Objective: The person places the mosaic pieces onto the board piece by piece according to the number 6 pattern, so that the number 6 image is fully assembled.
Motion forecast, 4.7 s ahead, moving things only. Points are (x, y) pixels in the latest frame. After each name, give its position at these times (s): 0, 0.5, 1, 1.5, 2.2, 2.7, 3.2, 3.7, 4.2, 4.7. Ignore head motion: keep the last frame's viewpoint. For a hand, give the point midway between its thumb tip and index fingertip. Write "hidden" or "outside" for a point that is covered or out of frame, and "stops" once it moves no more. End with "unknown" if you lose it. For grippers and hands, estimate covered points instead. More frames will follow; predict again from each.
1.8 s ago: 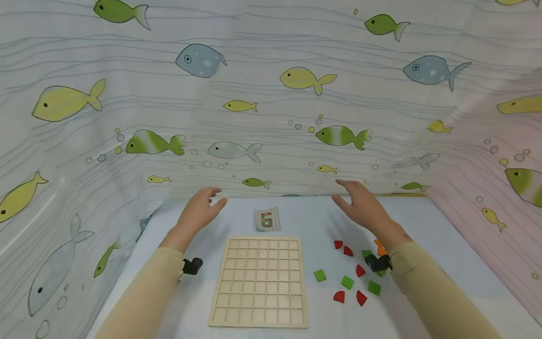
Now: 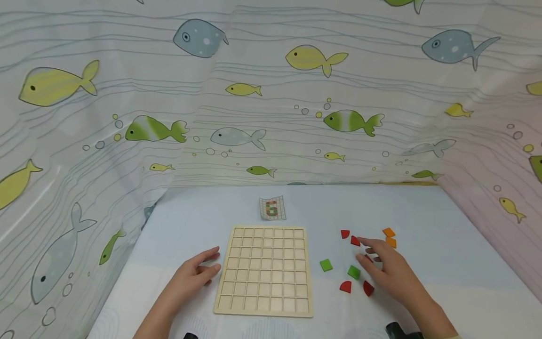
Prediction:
red quarter-circle mosaic piece: (346, 287) (346, 287) (346, 287) (345, 287) (344, 277) (331, 258) (312, 245) (294, 239) (282, 241) (278, 244)
left hand: (212, 259) (214, 269) (216, 274) stops
right hand: (351, 251) (347, 263) (341, 287) (336, 294) (335, 284) (322, 264) (302, 250) (284, 245) (272, 245) (267, 248)

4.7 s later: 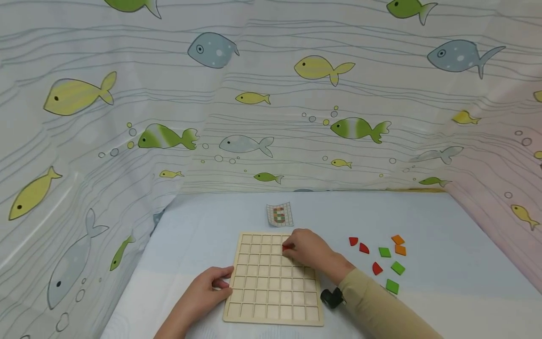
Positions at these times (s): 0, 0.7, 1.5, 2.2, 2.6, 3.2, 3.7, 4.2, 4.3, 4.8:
orange square mosaic piece: (401, 250) (401, 250) (401, 250) (400, 250) (400, 250) (401, 249) (400, 251) (391, 247) (387, 247) (355, 244)
right hand: (275, 254) (286, 251) (345, 255) (378, 253) (392, 255) (398, 254) (397, 258) (388, 253) (384, 253) (351, 250)

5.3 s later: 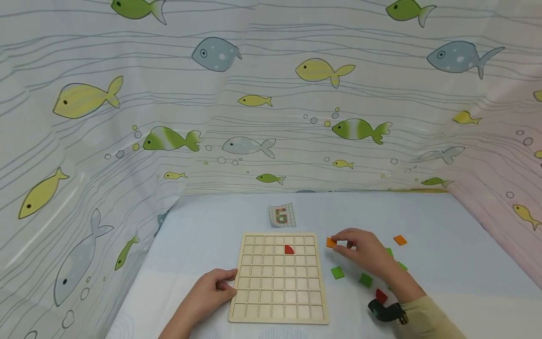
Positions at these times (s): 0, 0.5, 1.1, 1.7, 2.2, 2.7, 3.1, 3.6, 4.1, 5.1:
orange square mosaic piece: (331, 243) (309, 243) (287, 247) (279, 250) stops
right hand: (326, 248) (303, 248) (280, 251) (272, 253) (271, 256) (278, 252) (294, 250) (316, 250) (343, 256) (370, 269)

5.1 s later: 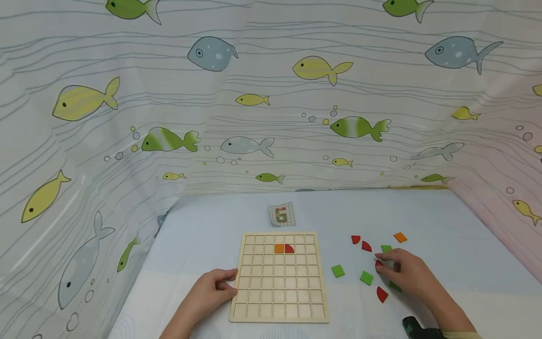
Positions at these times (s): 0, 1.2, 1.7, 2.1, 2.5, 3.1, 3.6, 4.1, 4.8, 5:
red quarter-circle mosaic piece: (379, 265) (372, 269) (371, 269) (371, 266) (357, 261) (329, 248) (304, 244) (285, 244) (271, 249) (270, 249)
right hand: (370, 267) (365, 275) (365, 276) (365, 273) (352, 265) (323, 252) (299, 248) (277, 248) (263, 254) (262, 254)

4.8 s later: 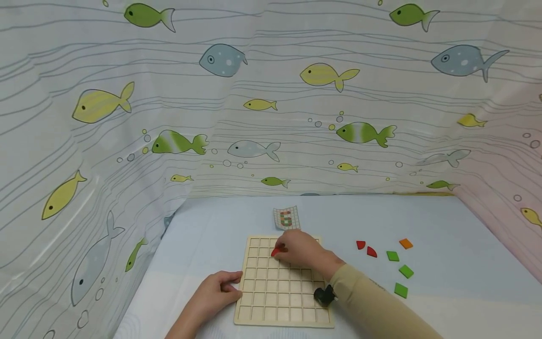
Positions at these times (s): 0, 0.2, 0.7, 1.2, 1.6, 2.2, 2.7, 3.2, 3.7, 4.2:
right hand: (268, 257) (267, 257) (267, 257) (267, 257) (268, 255) (291, 252) (313, 258) (328, 269) (335, 278) (336, 281)

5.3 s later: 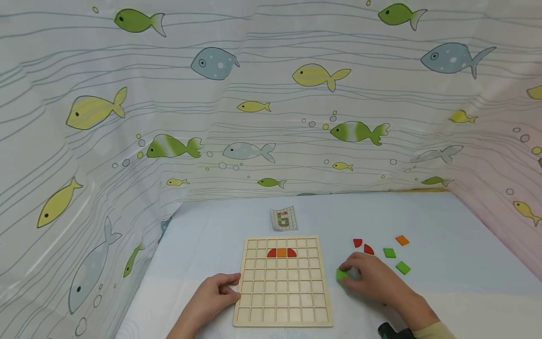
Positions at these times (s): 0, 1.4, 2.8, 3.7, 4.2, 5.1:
green square mosaic piece: (341, 274) (293, 259) (271, 264) stops
right hand: (335, 280) (285, 263) (262, 268) (267, 265) (280, 264) (332, 247)

